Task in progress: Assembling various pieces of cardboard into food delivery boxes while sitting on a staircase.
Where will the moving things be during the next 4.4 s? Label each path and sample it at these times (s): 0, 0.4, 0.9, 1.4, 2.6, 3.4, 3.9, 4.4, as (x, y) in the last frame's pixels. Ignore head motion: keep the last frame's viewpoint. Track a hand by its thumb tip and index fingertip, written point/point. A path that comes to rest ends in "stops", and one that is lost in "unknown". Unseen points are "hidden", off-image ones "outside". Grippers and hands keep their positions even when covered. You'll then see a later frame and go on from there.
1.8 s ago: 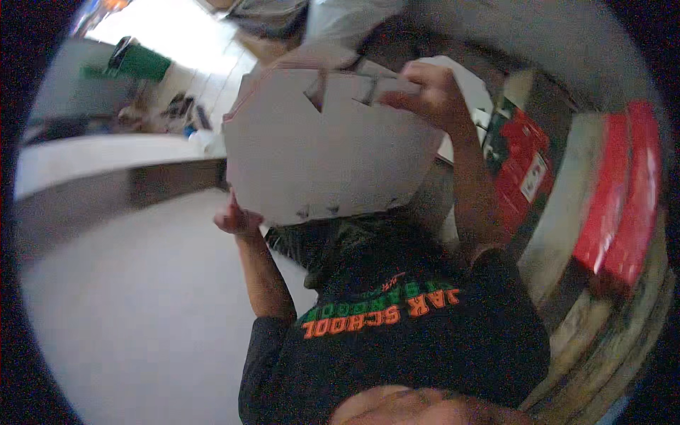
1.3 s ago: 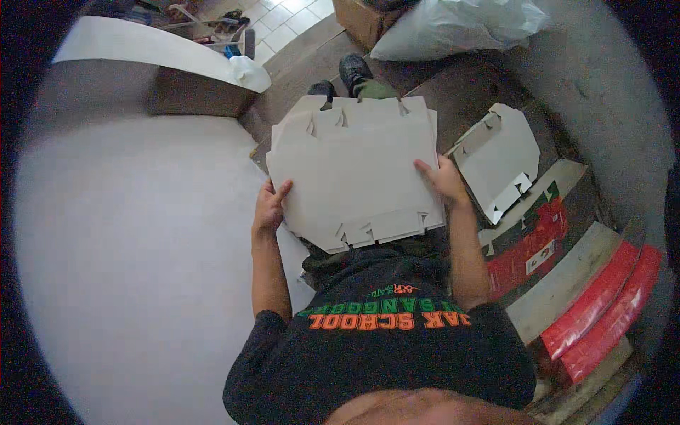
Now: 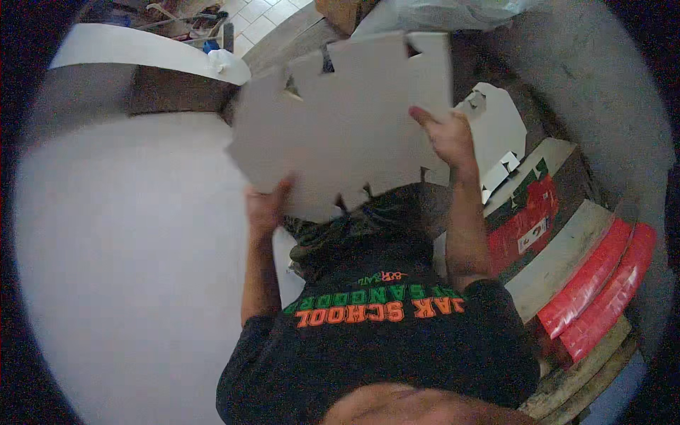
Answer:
stack of die-cut cardboard box blanks: (345, 127) (329, 147) (315, 124) (293, 121) (345, 136) (325, 185) stops
left hand: (289, 181)/(280, 173) (314, 185)/(306, 180) (317, 172)/(317, 164) (317, 169)/(308, 148) (266, 153)/(244, 133) (361, 150)/(363, 137) (334, 165)/(356, 98) (326, 181)/(323, 153)
right hand: (411, 116)/(424, 110) (358, 110)/(393, 88) (353, 130)/(355, 98) (360, 116)/(351, 92) (416, 127)/(423, 105) (392, 157)/(386, 136) (411, 154)/(400, 136) (395, 154)/(392, 130)

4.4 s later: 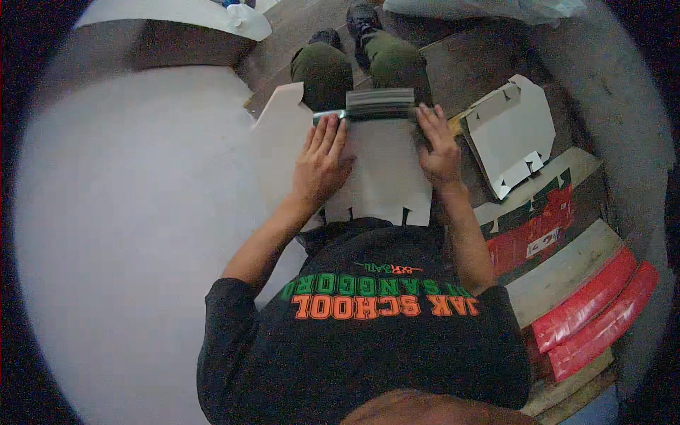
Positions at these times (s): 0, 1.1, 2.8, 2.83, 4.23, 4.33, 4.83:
stack of die-cut cardboard box blanks: (345, 159) (352, 116) (366, 104) (367, 104) (495, 136) (505, 140) (512, 125)
left hand: (342, 151)/(342, 121) (375, 178)/(381, 168) (340, 146)/(343, 126) (336, 147)/(340, 130) (425, 218)/(470, 171) (445, 215)/(495, 178) (439, 170)/(437, 100)
right hand: (420, 132)/(421, 107) (398, 180)/(401, 158) (439, 125)/(444, 114) (437, 121)/(444, 109) (510, 78)/(530, 64) (494, 54)/(512, 44) (497, 152)/(496, 144)

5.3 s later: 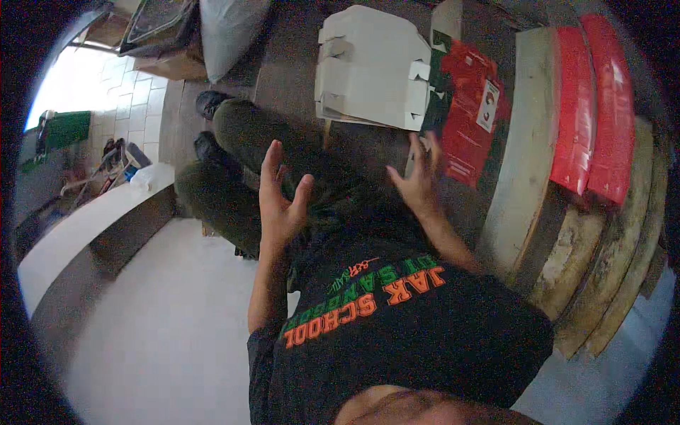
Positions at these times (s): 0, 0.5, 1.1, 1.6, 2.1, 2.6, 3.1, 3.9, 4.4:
red, green and white cardboard box blank: (465, 108) (465, 108) (253, 54) (281, 229) (241, 193) (183, 236) (235, 159) (121, 215) (205, 174)
red, green and white cardboard box blank: hidden (530, 103) (485, 80) (241, 141) (248, 183) (205, 213) (246, 150) (150, 173) (222, 156)
left hand: (309, 178)/(275, 145) (394, 156)/(377, 130) (239, 74)/(241, 71) (237, 229)/(233, 214) (217, 226)/(192, 222) (184, 274)/(172, 265) (253, 227)/(247, 216) (197, 206)/(183, 187) (246, 209)/(247, 197)
right hand: (396, 156)/(412, 134) (544, 134)/(533, 155) (565, 129)/(552, 114) (323, 72)/(301, 83) (292, 135)/(289, 127) (291, 149)/(279, 119) (303, 72)/(319, 63) (188, 263)/(156, 197) (231, 81)/(230, 92)

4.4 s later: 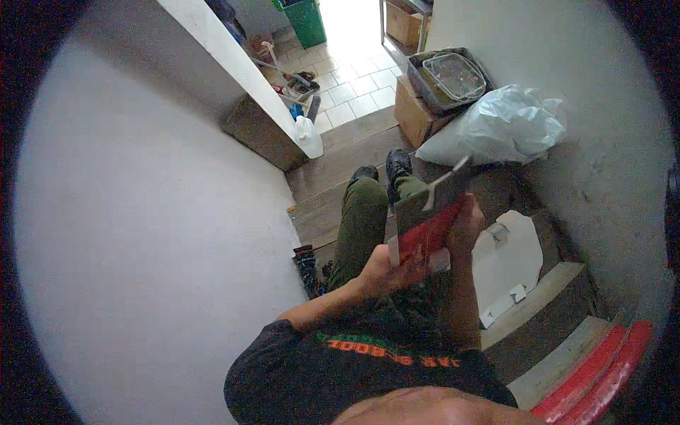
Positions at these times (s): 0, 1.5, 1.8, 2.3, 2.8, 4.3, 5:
red, green and white cardboard box blank: (430, 218) (367, 261) (377, 262) (381, 260) (395, 234) (400, 231) hidden
red, green and white cardboard box blank: (430, 218) (361, 262) (371, 264) (374, 262) (390, 235) (390, 232) (505, 262)
left hand: (419, 257)/(421, 253) (397, 242)/(406, 220) (399, 276)/(412, 252) (386, 226)/(383, 219) (395, 302)/(411, 278) (381, 251)/(375, 247) (392, 245)/(400, 230)
right hand: (474, 195)/(458, 194) (432, 255)/(429, 257) (433, 264)/(431, 258) (432, 262)/(445, 241) (438, 262)/(443, 250) (454, 251)/(437, 250) (458, 284)/(454, 284)

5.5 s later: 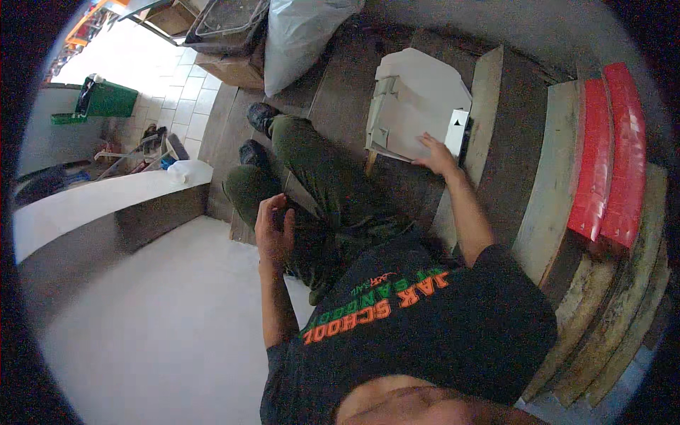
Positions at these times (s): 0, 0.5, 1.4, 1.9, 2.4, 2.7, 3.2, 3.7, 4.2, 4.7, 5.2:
red, green and white cardboard box blank: (420, 106) (415, 106) (286, 64) (247, 106) (210, 149) (238, 151) (350, 47) (383, 47) (370, 41) (367, 56) (365, 48)
black shoe: (253, 154) (253, 154) (253, 154) (253, 154) (253, 154) (253, 154) (240, 152) (231, 120) (218, 132) (218, 132) (125, 145)
left hand: (290, 210)/(281, 196) (339, 197)/(338, 183) (291, 100)/(301, 99) (265, 121)/(254, 128) (245, 141)/(252, 130) (246, 146)/(260, 132) (230, 135)/(214, 145) (226, 122)/(221, 146) (195, 150)/(204, 161) (198, 149)/(201, 155) (196, 151)/(193, 152)
right hand: (414, 158)/(417, 135) (422, 143)/(422, 139) (332, 130)/(319, 120) (283, 94)/(275, 77) (262, 184)/(238, 152) (274, 173)/(278, 145) (421, 69)/(424, 70) (453, 60)/(441, 60) (447, 51)/(430, 53) (444, 55)/(434, 55) (441, 48)/(428, 52)

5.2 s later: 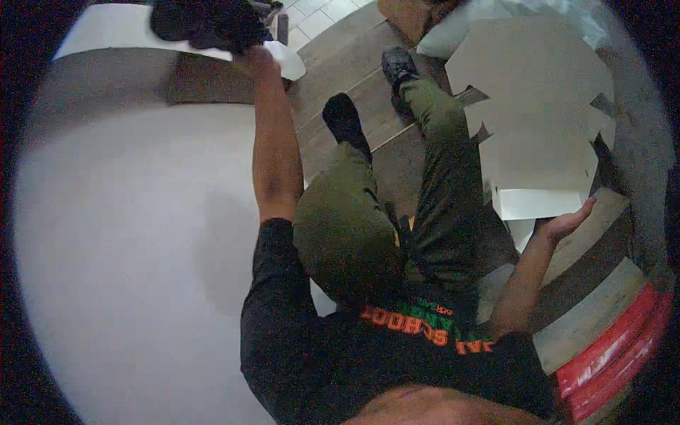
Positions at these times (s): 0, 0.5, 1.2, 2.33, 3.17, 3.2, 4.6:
red, green and white cardboard box blank: (537, 122) (527, 116) (518, 116) (493, 115) (491, 106) (495, 104) hidden
black shoe: (207, 23) (210, 73) (215, 41) (219, 43) (297, 110) (297, 110) (316, 111)
left hand: (289, 72)/(284, 69) (277, 62)/(266, 56) (242, 65)/(237, 58) (248, 63)/(260, 64) (323, 138)/(321, 154) (321, 130)/(319, 146) (331, 124)/(335, 127)
right hand: (593, 199)/(577, 179) (591, 189)/(575, 173) (585, 185)/(571, 170) (570, 174)/(556, 158) (581, 174)/(567, 157) (577, 170)/(563, 153) unknown

